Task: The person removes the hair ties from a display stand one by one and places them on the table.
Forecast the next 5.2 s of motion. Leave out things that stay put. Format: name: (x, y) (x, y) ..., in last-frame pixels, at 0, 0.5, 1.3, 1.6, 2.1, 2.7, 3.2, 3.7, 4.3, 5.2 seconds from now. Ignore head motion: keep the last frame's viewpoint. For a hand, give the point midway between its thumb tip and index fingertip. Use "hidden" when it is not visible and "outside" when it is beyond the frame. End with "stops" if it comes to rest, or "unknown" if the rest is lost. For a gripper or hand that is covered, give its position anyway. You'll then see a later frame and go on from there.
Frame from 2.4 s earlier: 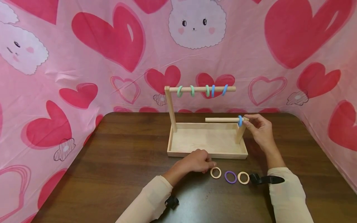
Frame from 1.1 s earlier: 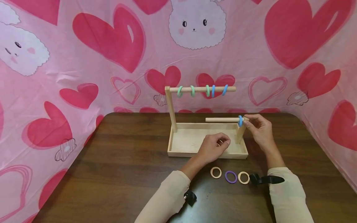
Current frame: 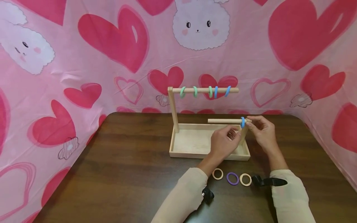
blue hair tie: (243, 122) (244, 123) (244, 122) (242, 122) (241, 122) (238, 122) (234, 122) (231, 121) (228, 121) (219, 122)
left hand: (241, 132) (245, 129) (247, 127) (246, 127) (245, 127) (242, 128) (238, 127) (234, 127) (231, 127) (223, 127)

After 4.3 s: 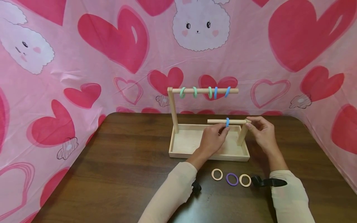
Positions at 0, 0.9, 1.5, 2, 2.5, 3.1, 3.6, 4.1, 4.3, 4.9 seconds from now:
blue hair tie: (228, 122) (219, 122) (217, 122) (213, 122) (209, 122) (204, 122) (202, 122) (200, 127) (200, 129) (201, 139)
left hand: (230, 128) (222, 128) (219, 128) (216, 128) (213, 127) (208, 127) (205, 127) (202, 130) (201, 132) (200, 142)

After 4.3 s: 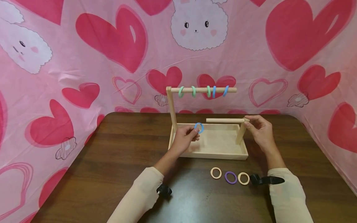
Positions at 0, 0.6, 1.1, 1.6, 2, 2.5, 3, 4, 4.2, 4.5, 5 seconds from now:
blue hair tie: (199, 128) (200, 138) (202, 156) (202, 168) (203, 169) stops
left hand: (199, 131) (199, 141) (200, 159) (201, 172) (201, 173) (200, 174) (200, 165) (181, 110) (172, 98) (168, 87) (171, 88)

